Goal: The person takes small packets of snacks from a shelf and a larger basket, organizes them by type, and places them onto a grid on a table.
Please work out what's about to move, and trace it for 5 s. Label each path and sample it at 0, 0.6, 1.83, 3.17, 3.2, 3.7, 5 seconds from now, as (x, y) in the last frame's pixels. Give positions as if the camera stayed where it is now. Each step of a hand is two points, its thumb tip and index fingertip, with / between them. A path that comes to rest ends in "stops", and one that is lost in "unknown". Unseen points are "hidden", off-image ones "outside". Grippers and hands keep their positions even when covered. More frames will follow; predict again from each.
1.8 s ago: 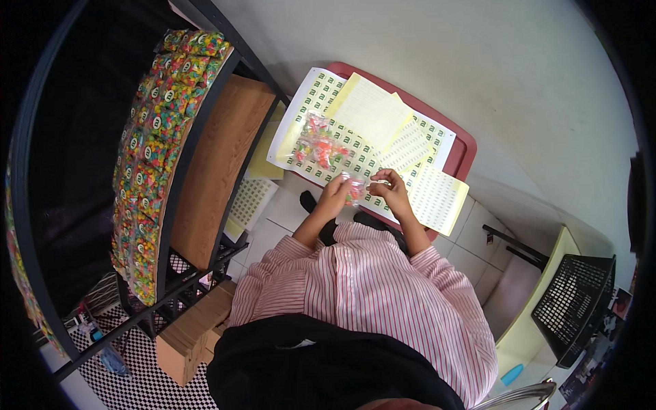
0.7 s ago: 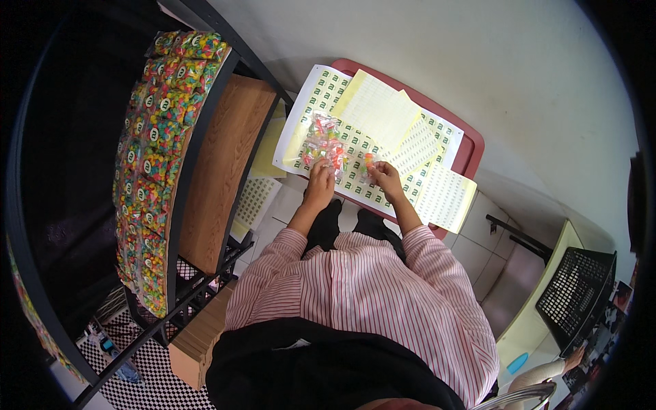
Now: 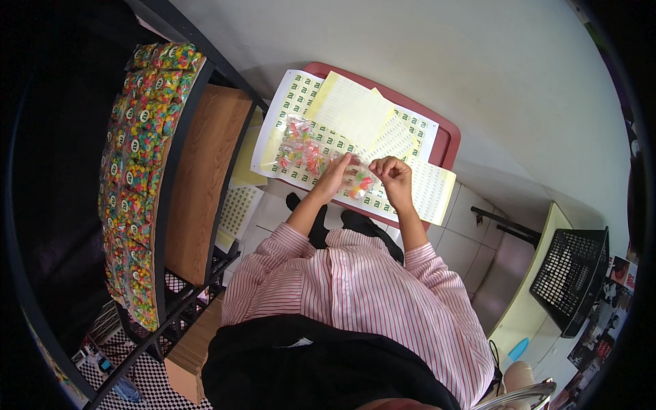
small clear packet of orange and green candy: (358, 181) (366, 186) (356, 197) (346, 182) (346, 183) (332, 188) (75, 230)
left hand: (355, 165)/(355, 157) (373, 183)/(376, 181) (362, 189)/(364, 189) (342, 173)/(350, 169) (343, 174)/(351, 170) (328, 181)/(332, 176) (144, 312)/(150, 305)
right hand: (374, 172)/(383, 175) (430, 187)/(435, 185) (442, 183)/(444, 184) (354, 175)/(358, 170) (355, 175)/(360, 169) (395, 188)/(407, 174) (73, 242)/(67, 234)

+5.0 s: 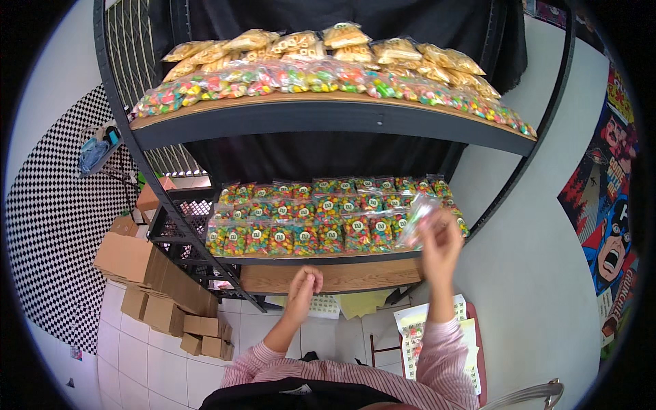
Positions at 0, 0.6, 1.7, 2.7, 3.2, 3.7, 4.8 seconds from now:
small clear packet of orange and green candy: (418, 220) (390, 64) (369, 72) (372, 76) (372, 76) hidden hidden
left hand: (310, 274)/(318, 280) outside (202, 235)/(232, 231) (320, 140)/(308, 127) (300, 152)/(289, 139) (311, 188)/(298, 172) (377, 290)/(380, 282)
right hand: (422, 225)/(429, 220) (396, 62)/(391, 54) (378, 71)/(381, 64) (406, 49)/(402, 41) (388, 71)/(376, 62) (432, 67)/(421, 53) (416, 363)/(429, 366)

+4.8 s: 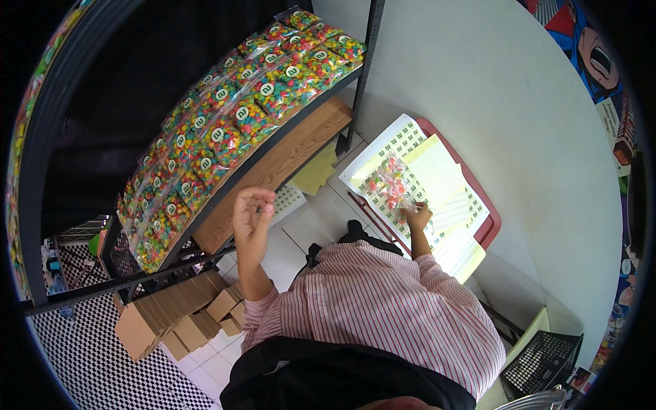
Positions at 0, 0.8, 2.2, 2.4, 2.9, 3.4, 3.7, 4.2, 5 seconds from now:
small clear packet of red and green candy: (407, 204) (338, 208) hidden hidden hidden hidden hidden hidden hidden
small clear packet of pink and orange candy: (394, 195) (385, 191) (342, 8) outside hidden hidden outside hidden hidden
left hand: (272, 205)/(267, 193) (340, 210)/(342, 205) unknown
right hand: (402, 209)/(419, 205) (376, 190)/(376, 190) (342, 28)/(352, 6) outside unknown

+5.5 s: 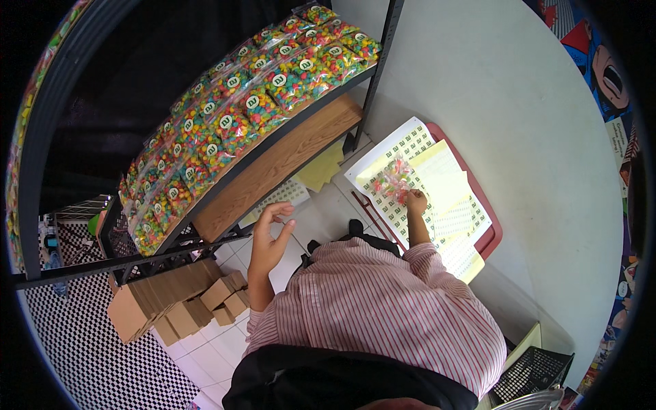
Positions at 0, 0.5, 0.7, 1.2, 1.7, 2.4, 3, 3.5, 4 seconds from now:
small clear packet of red candy: (403, 196) (401, 195) (373, 200) (321, 220) (321, 224) (299, 187) (252, 185) (226, 162) (171, 124)
small clear packet of green and pink candy: hidden hidden hidden (390, 183) (393, 191) (310, 188) hidden hidden hidden
small clear packet of yellow and pink candy: hidden hidden hidden hidden (389, 189) (290, 190) (229, 186) (193, 157) (132, 113)
left hand: (294, 222)/(289, 206) (326, 226)/(326, 210) (340, 218)/(337, 207) (324, 217)/(325, 211) (323, 221)/(324, 215) (298, 190)/(295, 172) (248, 191)/(253, 174) (223, 170)/(225, 151) (160, 129)/(162, 102)
right hand: (402, 191)/(411, 190) (395, 203)/(403, 200) (369, 211)/(368, 203) (381, 184)/(396, 188) (390, 193)/(397, 191) (328, 199)/(314, 178) unknown

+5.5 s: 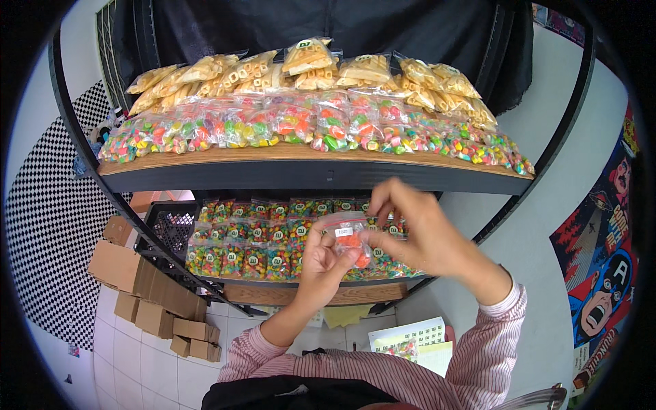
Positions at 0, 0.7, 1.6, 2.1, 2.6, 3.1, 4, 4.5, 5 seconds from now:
small clear packet of red candy: (352, 242) (396, 118) hidden hidden hidden hidden (392, 120) stops
small clear packet of green and yellow candy: hidden hidden (384, 349) (388, 350) (384, 363) (405, 351) (342, 302) (334, 293) (330, 291)
small clear packet of mixed candy: hidden hidden (404, 355) (404, 355) (404, 355) (406, 349) (417, 261) (423, 114) (418, 112)
left hand: (354, 252)/(340, 215) (339, 280)/(337, 243) (322, 326)/(327, 314) (330, 343)/(335, 332) (332, 348)/(336, 337) (343, 352)/(347, 344) (341, 309)/(344, 298) (334, 296)/(336, 286) (331, 296)/(332, 287)
right hand: (370, 235)/(381, 211) (407, 110)/(399, 104) (411, 366)/(414, 371) (388, 349)/(392, 358) (381, 365)/(390, 365) (407, 352)/(410, 354) (402, 285)/(416, 268) (428, 114)/(429, 107) (410, 106)/(413, 102)

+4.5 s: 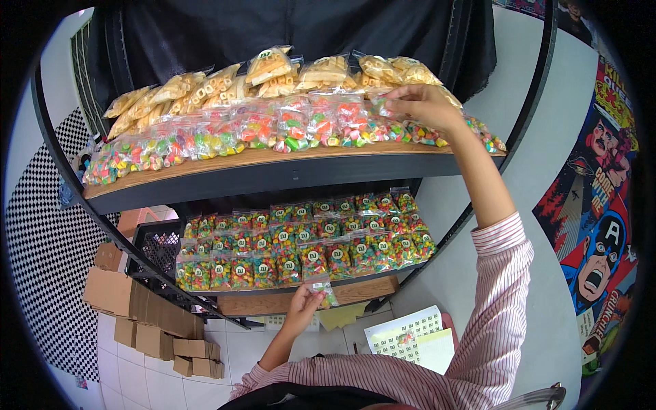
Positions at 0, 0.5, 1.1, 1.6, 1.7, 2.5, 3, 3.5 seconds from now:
small clear packet of green and yellow candy: (322, 293) (317, 292) (332, 248) (383, 109) (374, 115) hidden hidden (366, 96)
left hand: (321, 295)/(321, 286) (317, 296)/(318, 287) (338, 266)/(332, 238) (347, 281)/(338, 242) (338, 279)/(330, 244) (308, 329)/(311, 317) (319, 342)/(322, 330) (332, 339)/(334, 329)
right hand: (388, 105)/(389, 99) (371, 101)/(374, 97) (345, 260)/(348, 223) (390, 99)/(396, 89) (376, 104)/(382, 101) (426, 300)/(431, 300) (396, 336)/(407, 338) (421, 331)/(419, 330)

